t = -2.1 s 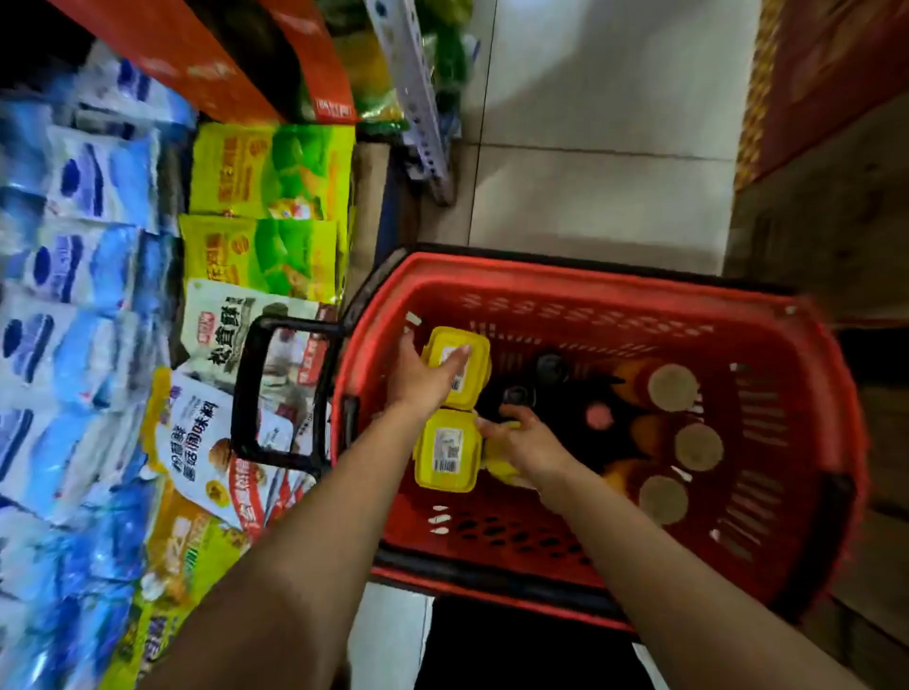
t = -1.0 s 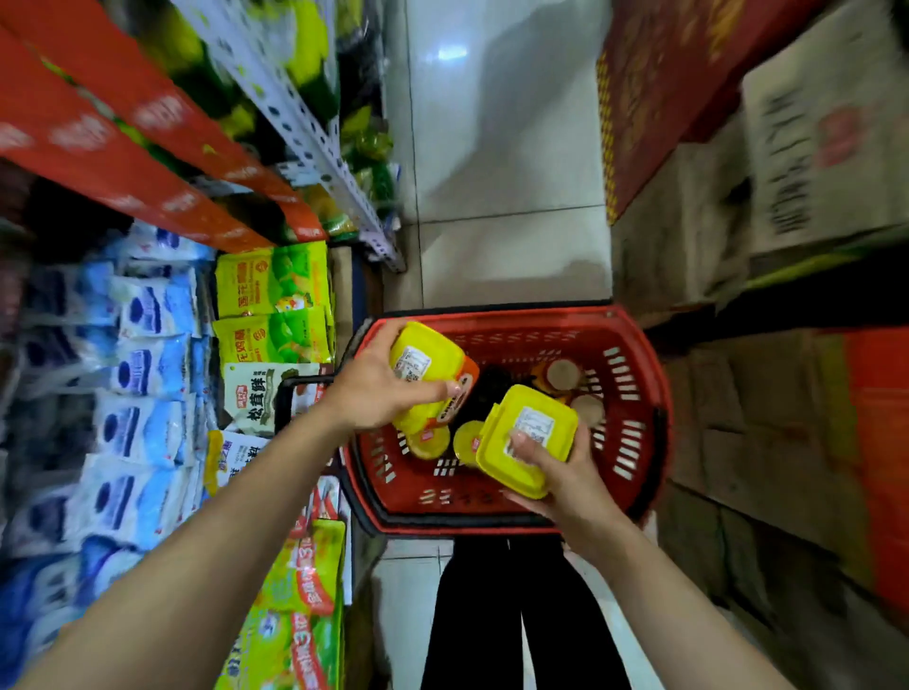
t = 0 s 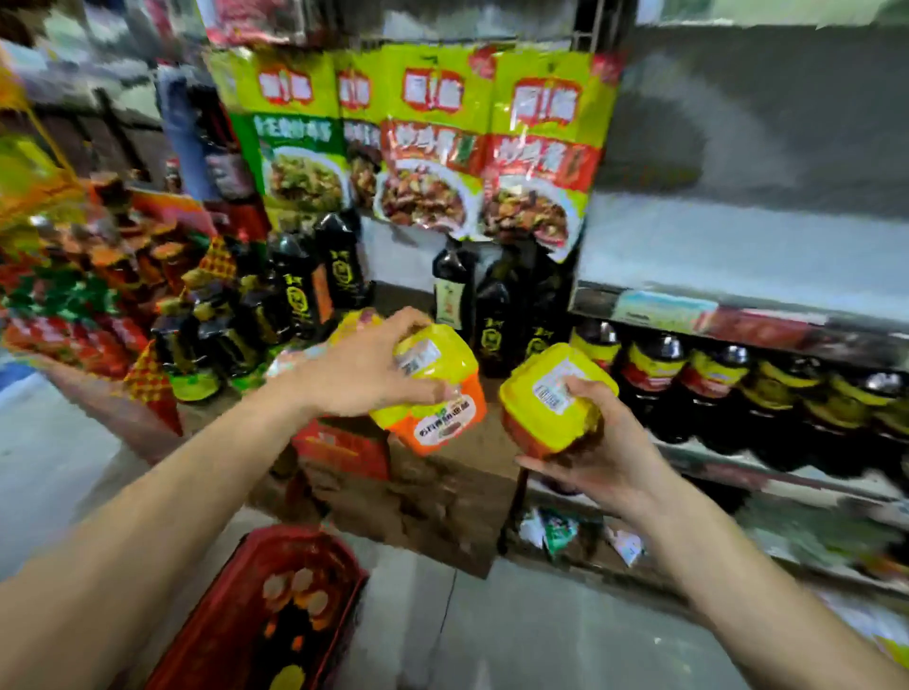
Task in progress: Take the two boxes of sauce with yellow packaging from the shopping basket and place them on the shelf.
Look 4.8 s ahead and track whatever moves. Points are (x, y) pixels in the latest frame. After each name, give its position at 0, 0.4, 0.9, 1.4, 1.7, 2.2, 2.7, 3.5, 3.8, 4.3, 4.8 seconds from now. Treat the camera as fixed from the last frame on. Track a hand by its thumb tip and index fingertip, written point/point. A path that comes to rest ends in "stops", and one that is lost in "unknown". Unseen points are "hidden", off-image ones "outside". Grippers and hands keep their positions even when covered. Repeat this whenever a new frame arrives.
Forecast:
orange sauce tub with yellow lid: (430, 388) (810, 313) (885, 237) (829, 251) (822, 251) (799, 251) (714, 190) (650, 172) (653, 169) stops
orange sauce tub with yellow lid: (555, 401) outside outside outside outside outside (810, 206) (735, 172) stops
left hand: (468, 390)/(444, 324) (866, 325)/(819, 255) outside/(885, 190) (838, 262)/(842, 222) (843, 267)/(823, 214) (783, 288)/(778, 208) (738, 216)/(677, 183) (649, 191)/(624, 160) (650, 197)/(635, 164) (644, 212)/(667, 205) (604, 433)/(625, 427)
right hand: (555, 386)/(538, 386) outside outside outside outside outside (793, 236)/(824, 176) (732, 193)/(756, 150) (729, 202)/(772, 149) (762, 205)/(761, 199) (783, 346)/(781, 341)

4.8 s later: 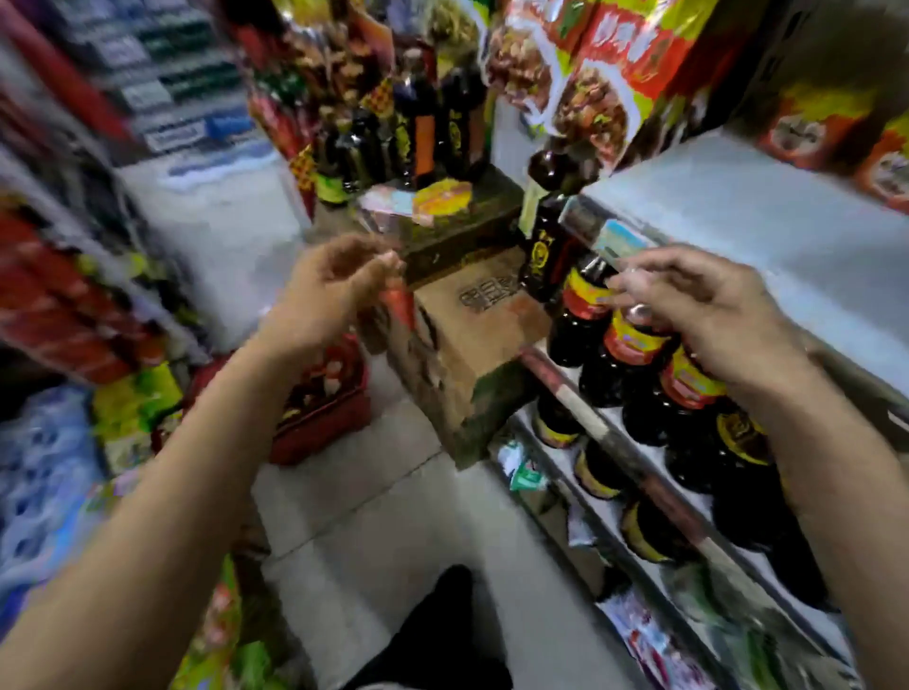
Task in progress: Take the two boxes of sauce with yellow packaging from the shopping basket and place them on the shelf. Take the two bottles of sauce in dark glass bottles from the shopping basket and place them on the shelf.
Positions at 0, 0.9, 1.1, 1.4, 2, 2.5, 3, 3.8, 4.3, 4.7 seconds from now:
dark glass sauce bottle with red cap: hidden (300, 382) (300, 382) (300, 382) (300, 382) (305, 386) (288, 368) (178, 179) (180, 126) (333, 237)
dark glass sauce bottle with red cap: hidden (310, 401) (310, 401) (310, 401) (310, 401) (314, 409) (303, 384) (249, 206) (246, 159) (387, 378)
left hand: (397, 259)/(403, 255) (33, 338)/(49, 333) (36, 327)/(43, 318) (107, 341)/(111, 334) (279, 380)/(277, 375) (304, 389)/(310, 377) (288, 370)/(294, 359) (191, 176)/(184, 160) (188, 90)/(218, 76) (357, 172)/(392, 147)
right hand: (609, 278)/(612, 272) (316, 284)/(333, 301) (302, 284)/(296, 285) (293, 303)/(293, 308) (301, 387)/(308, 380) (309, 411)/(308, 402) (294, 387)/(299, 379) (248, 209)/(249, 186) (248, 118)/(275, 103) (391, 330)/(470, 326)

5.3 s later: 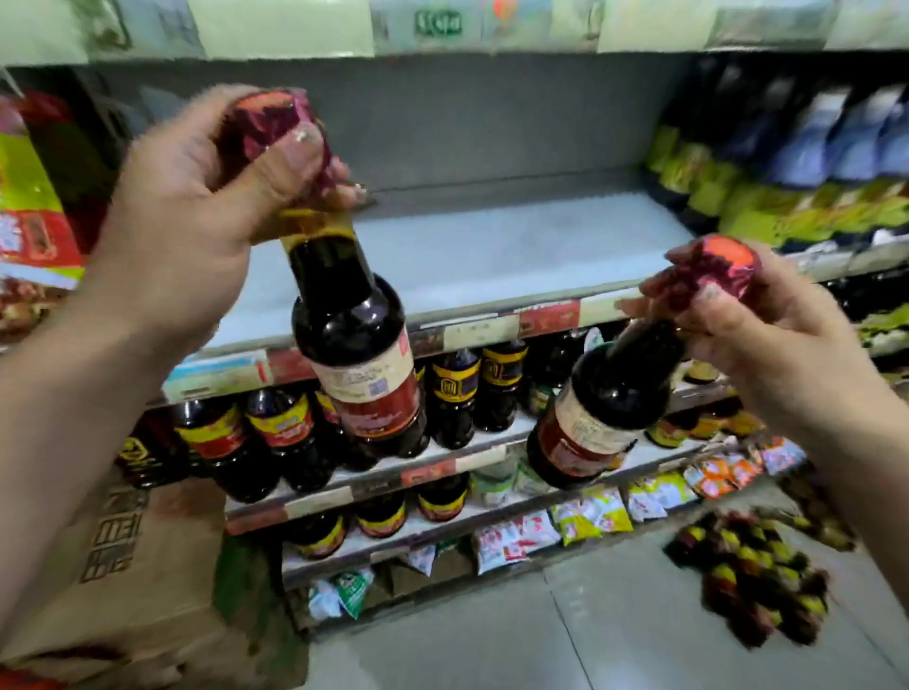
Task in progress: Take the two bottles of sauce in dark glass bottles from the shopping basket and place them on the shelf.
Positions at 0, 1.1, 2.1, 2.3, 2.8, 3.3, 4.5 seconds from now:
dark glass sauce bottle with red cap: (348, 320) (533, 177) (479, 204) (480, 205) (473, 204) (470, 203) (423, 194)
dark glass sauce bottle with red cap: (621, 384) (618, 175) (562, 204) (559, 206) (548, 202) (544, 201) (494, 190)
left hand: (323, 139)/(327, 133) (545, 123)/(540, 89) (496, 257)/(451, 195) (509, 260)/(470, 216) (500, 259)/(460, 217) (495, 259)/(454, 218) (443, 256)/(408, 218)
right hand: (713, 296)/(674, 257) (616, 105)/(620, 88) (562, 272)/(553, 216) (549, 267)/(550, 218) (541, 277)/(539, 223) (523, 271)/(537, 224) (482, 257)/(495, 214)

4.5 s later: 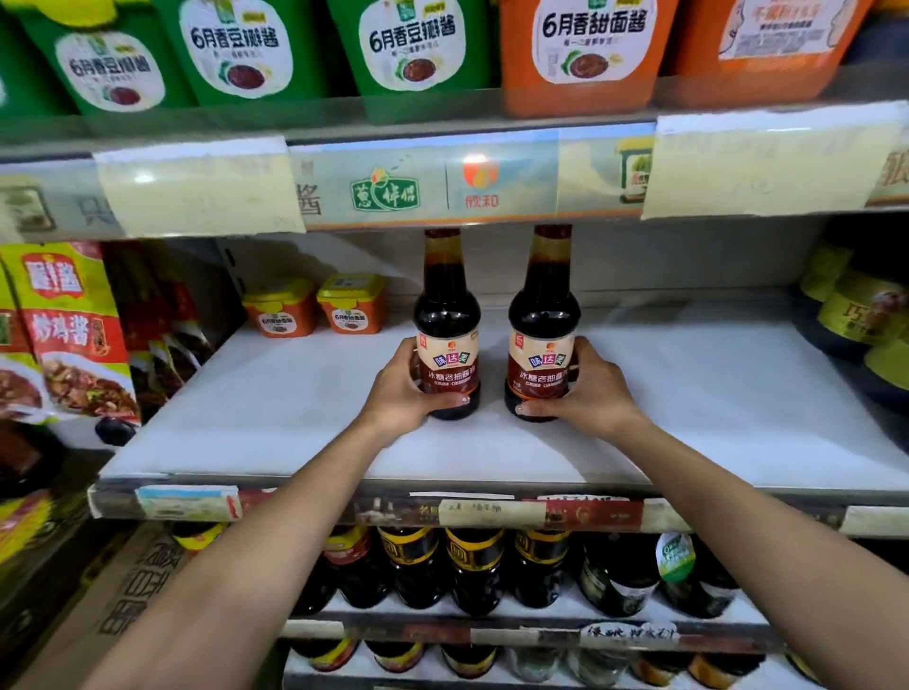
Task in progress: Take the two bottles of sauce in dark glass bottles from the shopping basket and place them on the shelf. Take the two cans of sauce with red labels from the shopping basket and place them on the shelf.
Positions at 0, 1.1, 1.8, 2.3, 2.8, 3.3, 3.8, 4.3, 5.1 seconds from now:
dark glass sauce bottle with red cap: (447, 327) (429, 274) (436, 260) stops
dark glass sauce bottle with red cap: (543, 327) (494, 272) (501, 260) stops
left hand: (468, 397)/(439, 344) (441, 317)/(414, 289) (214, 463)/(207, 457) unknown
right hand: (516, 407)/(550, 348) (471, 325)/(498, 287) (325, 402)/(334, 373) outside outside outside outside outside outside

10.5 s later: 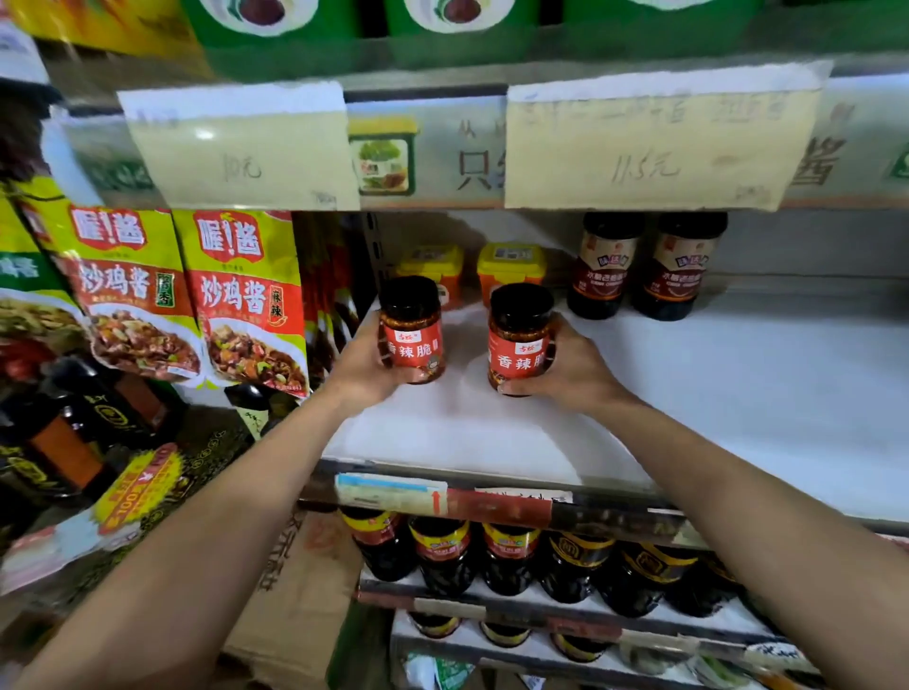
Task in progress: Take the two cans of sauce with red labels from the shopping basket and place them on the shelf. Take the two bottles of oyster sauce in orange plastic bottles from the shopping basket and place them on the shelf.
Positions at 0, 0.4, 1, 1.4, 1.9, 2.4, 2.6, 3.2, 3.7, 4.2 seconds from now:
red-label sauce jar with black lid: (412, 330) (403, 306) (408, 295) (408, 298) hidden hidden hidden hidden hidden hidden
red-label sauce jar with black lid: (520, 339) (480, 304) (482, 298) (475, 301) hidden hidden hidden hidden hidden hidden
left hand: (428, 375)/(408, 311) (412, 348)/(396, 300) (420, 337)/(398, 292) (355, 337)/(345, 309) outside unknown
right hand: (499, 392)/(522, 322) (459, 344)/(489, 296) (456, 342)/(491, 299) (470, 322)/(508, 271) (87, 679)/(85, 635) outside outside outside outside outside

